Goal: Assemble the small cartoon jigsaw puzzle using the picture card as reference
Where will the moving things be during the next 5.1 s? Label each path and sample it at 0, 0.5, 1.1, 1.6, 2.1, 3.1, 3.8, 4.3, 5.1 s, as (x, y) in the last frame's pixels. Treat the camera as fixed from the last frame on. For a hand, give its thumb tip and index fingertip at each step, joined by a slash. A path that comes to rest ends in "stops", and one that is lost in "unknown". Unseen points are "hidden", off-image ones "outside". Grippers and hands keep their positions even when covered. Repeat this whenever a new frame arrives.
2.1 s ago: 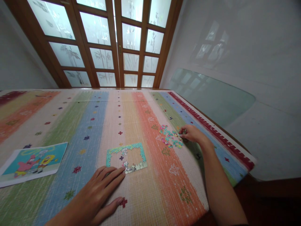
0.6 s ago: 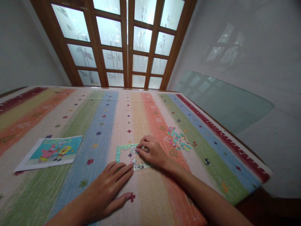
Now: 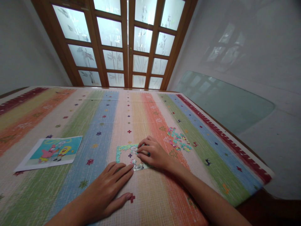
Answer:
right hand: (137, 155)/(137, 156) (137, 153)/(136, 154) (136, 154)/(135, 156) (137, 155)/(136, 158) (137, 154)/(133, 151) (141, 152)/(139, 154) (181, 141)/(178, 142) (181, 143)/(180, 143) (180, 141)/(178, 140)

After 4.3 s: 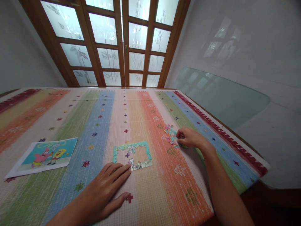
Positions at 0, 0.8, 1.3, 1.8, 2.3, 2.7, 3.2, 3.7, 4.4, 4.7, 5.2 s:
teal jigsaw piece: hidden (177, 136) (153, 141) (137, 147) (136, 145) hidden hidden hidden hidden hidden hidden
left hand: (125, 191)/(134, 173) (125, 190)/(134, 173) (125, 190)/(134, 172) (125, 190)/(135, 172) (125, 189)/(134, 172) (126, 190)/(134, 172) (125, 189)/(134, 171) (126, 187)/(134, 171) (125, 182)/(133, 172) stops
right hand: (179, 140)/(178, 140) (178, 139)/(176, 137) (153, 140)/(155, 141) (137, 147)/(137, 148) (136, 143)/(137, 146) (136, 154)/(134, 155) (129, 168)/(126, 155) (134, 174)/(131, 168) (134, 171)/(133, 168) (131, 168)/(132, 168) (130, 169)/(131, 169)

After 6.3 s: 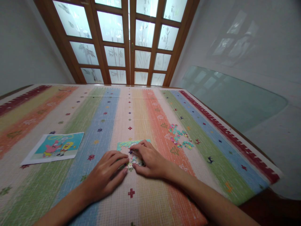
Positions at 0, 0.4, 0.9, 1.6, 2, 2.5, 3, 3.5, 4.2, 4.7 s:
left hand: (125, 169)/(131, 162) (129, 164)/(132, 151) (128, 166)/(133, 152) stops
right hand: (135, 165)/(129, 151) (135, 165)/(127, 146) (135, 165)/(130, 145) (134, 165)/(128, 148) (134, 165)/(128, 148) (134, 165)/(128, 149) (134, 165)/(129, 147) (134, 161)/(130, 146) (134, 162)/(129, 149) (135, 157)/(132, 152)

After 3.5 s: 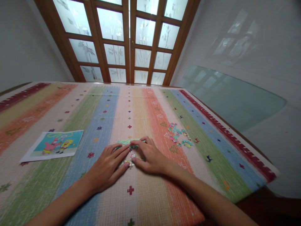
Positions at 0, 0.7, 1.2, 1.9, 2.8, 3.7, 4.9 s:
multicoloured jigsaw piece: hidden hidden hidden hidden (185, 129) (180, 125) (132, 149)
right hand: (133, 159)/(130, 144) (134, 160)/(128, 147) (135, 155)/(131, 150) (188, 128)/(186, 130) (186, 129)/(186, 131) (180, 125)/(178, 124) (135, 152)/(131, 150)

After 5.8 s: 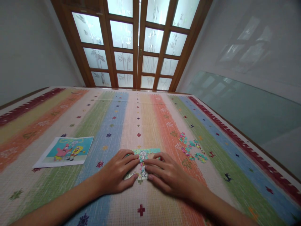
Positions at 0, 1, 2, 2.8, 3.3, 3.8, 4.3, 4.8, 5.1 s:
right hand: (149, 177)/(142, 171) (146, 188)/(139, 170) (145, 182)/(140, 169) (145, 181)/(141, 168) (145, 180)/(142, 168) (145, 183)/(141, 166) (150, 174)/(145, 156) (157, 166)/(152, 153) (155, 169)/(149, 158)

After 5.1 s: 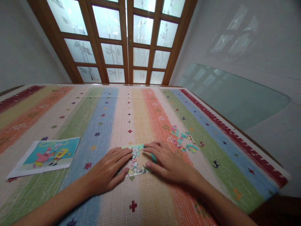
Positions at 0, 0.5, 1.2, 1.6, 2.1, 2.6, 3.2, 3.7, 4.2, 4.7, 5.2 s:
small pinkish jigsaw piece: hidden hidden hidden hidden hidden hidden hidden hidden hidden (185, 149) (176, 148)
right hand: (146, 165)/(141, 154) (146, 163)/(142, 151) (144, 164)/(142, 160) (145, 162)/(145, 159) (148, 157)/(148, 151) (193, 131)/(184, 130) (202, 136)/(196, 137) (194, 147)/(190, 145) (190, 154)/(186, 150) (186, 152)/(183, 150) (175, 150)/(176, 149)

